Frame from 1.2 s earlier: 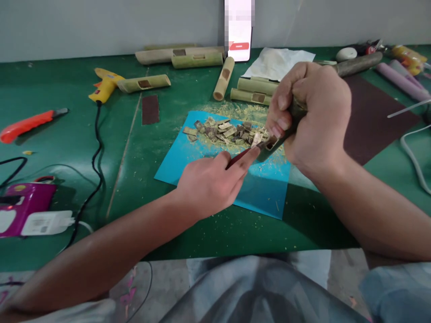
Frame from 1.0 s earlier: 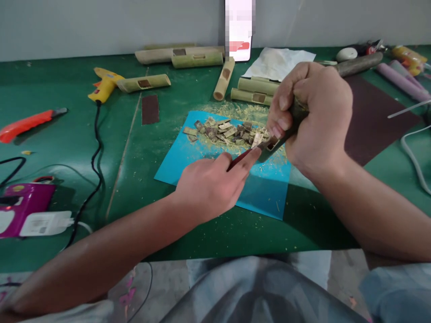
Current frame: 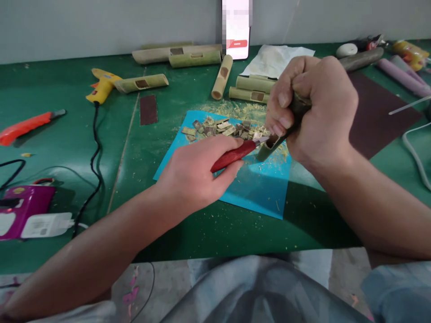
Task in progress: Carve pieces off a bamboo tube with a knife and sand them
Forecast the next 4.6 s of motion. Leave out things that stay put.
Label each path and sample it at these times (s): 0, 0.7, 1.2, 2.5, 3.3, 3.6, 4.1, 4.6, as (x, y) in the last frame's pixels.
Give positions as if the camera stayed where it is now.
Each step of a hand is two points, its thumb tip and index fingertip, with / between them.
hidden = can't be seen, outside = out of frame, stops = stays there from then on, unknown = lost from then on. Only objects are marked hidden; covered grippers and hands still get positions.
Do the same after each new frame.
red-handled carving knife: (236, 154) (238, 161) (233, 147) (179, 81) (203, 112) (227, 154) (227, 156) (230, 151)
green bamboo tube with a notch: (288, 123) (294, 119) (296, 117) (227, 128) (288, 115) (287, 121) stops
left hand: (237, 162)/(240, 150) (238, 165)/(243, 153) (230, 152)/(236, 136) (201, 112)/(197, 112) (215, 139)/(211, 74) (229, 166)/(237, 142) (221, 169)/(246, 145) (234, 154)/(247, 139)
right hand: (277, 71)/(290, 105) (301, 75)/(311, 93) (339, 45)/(349, 73) (286, 52)/(272, 90) (272, 88)/(283, 93) (292, 44)/(288, 74) (293, 75)/(274, 79) (290, 75)/(282, 76)

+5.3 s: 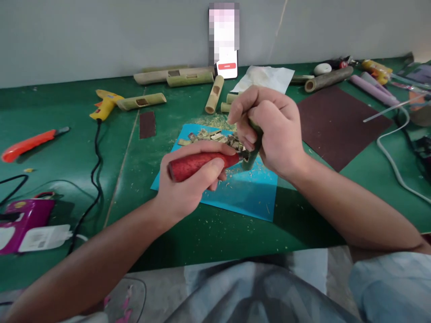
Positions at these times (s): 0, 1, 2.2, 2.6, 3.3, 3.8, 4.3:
red-handled carving knife: (208, 162) (223, 184) (207, 169) (217, 184) (209, 173) (223, 185) (204, 176)
left hand: (223, 159)/(233, 153) (242, 190)/(240, 172) (222, 164)/(228, 154) (233, 180)/(241, 171) (224, 166)/(230, 158) (240, 183)/(247, 173) (218, 169)/(226, 166)
right hand: (238, 105)/(236, 119) (244, 110)/(240, 122) (244, 108)/(240, 122) (243, 111)/(240, 126) (242, 107)/(239, 122) (242, 108)/(239, 124) (242, 108)/(243, 125)

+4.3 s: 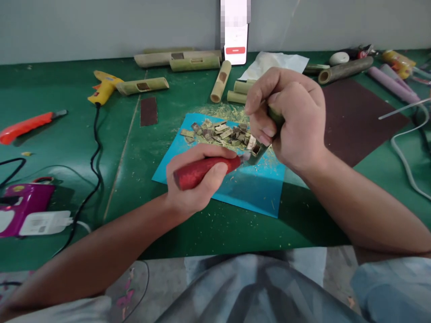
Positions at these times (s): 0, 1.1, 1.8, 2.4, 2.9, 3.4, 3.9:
red-handled carving knife: (211, 168) (220, 160) (223, 171) (220, 165) (222, 167) (222, 171) (224, 170)
left hand: (226, 162)/(234, 159) (222, 155)/(232, 149) (229, 180)/(237, 163) (225, 167)/(232, 154) (229, 166)/(236, 158) (229, 174)/(235, 159) (228, 161)/(239, 163)
right hand: (259, 93)/(260, 112) (261, 98)/(259, 117) (259, 91)/(264, 116) (258, 95)/(264, 122) (257, 103)/(265, 123) (259, 99)/(268, 123) (261, 99)/(268, 122)

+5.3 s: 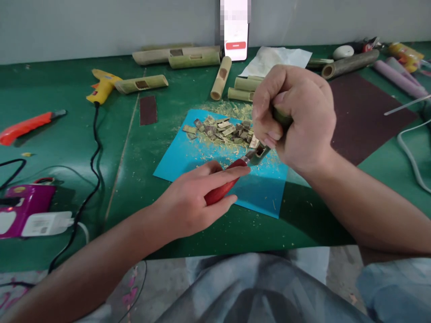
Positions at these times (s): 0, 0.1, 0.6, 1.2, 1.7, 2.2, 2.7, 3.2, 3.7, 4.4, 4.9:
red-handled carving knife: (226, 182) (227, 188) (228, 186) (233, 184) (233, 175) (229, 169) (226, 156) (229, 169) (226, 170) (231, 175) (232, 172)
green bamboo tube with a notch: (276, 127) (276, 128) (278, 130) (274, 130) (270, 135) (266, 133) (266, 127) (266, 128) (265, 130) (274, 128) (276, 130)
left hand: (231, 193)/(249, 171) (232, 196)/(249, 166) (233, 189)/(248, 162) (239, 185)/(250, 158) (238, 179)/(246, 151) (234, 173)/(247, 148) (228, 160)/(244, 147) (230, 172)/(244, 151) (228, 173)/(241, 154) (229, 181)/(243, 156) (230, 178)/(244, 153)
right hand: (262, 101)/(271, 118) (265, 99)/(272, 115) (284, 90)/(284, 63) (269, 93)/(264, 106) (254, 89)/(249, 103) (255, 98)/(240, 105) (261, 109)/(249, 110) (256, 101)/(253, 111) (255, 108)/(259, 121) (255, 85)/(288, 116) (249, 87)/(292, 114)

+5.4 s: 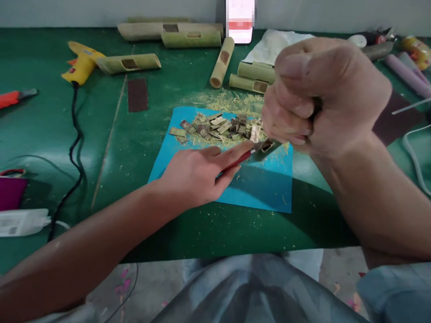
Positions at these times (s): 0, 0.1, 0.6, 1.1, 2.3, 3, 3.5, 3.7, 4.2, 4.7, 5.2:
red-handled carving knife: (232, 165) (232, 162) (232, 165) (228, 168) (231, 156) (228, 147) (234, 154) (229, 158) (227, 149) (227, 127) (233, 177)
green bamboo tube with a notch: (295, 125) (294, 123) (294, 125) (295, 120) (294, 122) (290, 121) (293, 118) (289, 116) stops
left hand: (233, 166)/(246, 143) (234, 166)/(247, 144) (234, 171)/(246, 143) (231, 171)/(245, 147) (259, 171)/(260, 147) (259, 147)/(260, 144) (265, 153)/(272, 149) (264, 160)/(269, 153) (260, 148)/(262, 149) (251, 125)/(251, 128) (265, 175)/(268, 170)
right hand: (266, 66)/(323, 104) (268, 60)/(319, 103) (267, 54)/(321, 108) (277, 50)/(323, 105) (293, 49)/(310, 103) (270, 46)/(308, 108) (282, 38)/(289, 103) (260, 2)/(263, 64) (274, 37)/(298, 93) (249, 3)/(264, 68) (276, 43)/(303, 98)

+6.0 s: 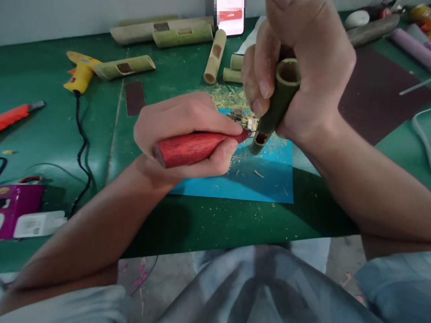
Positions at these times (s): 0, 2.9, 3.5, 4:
red-handled carving knife: (205, 145) (221, 166) (223, 147) (246, 186)
green bamboo tube with a notch: (277, 104) (286, 114) (293, 109) (294, 110)
left hand: (237, 137)/(243, 136) (253, 150)/(262, 153) (248, 139)/(256, 147) (265, 188)/(259, 180)
right hand: outside/(272, 99) outside/(262, 84) unknown

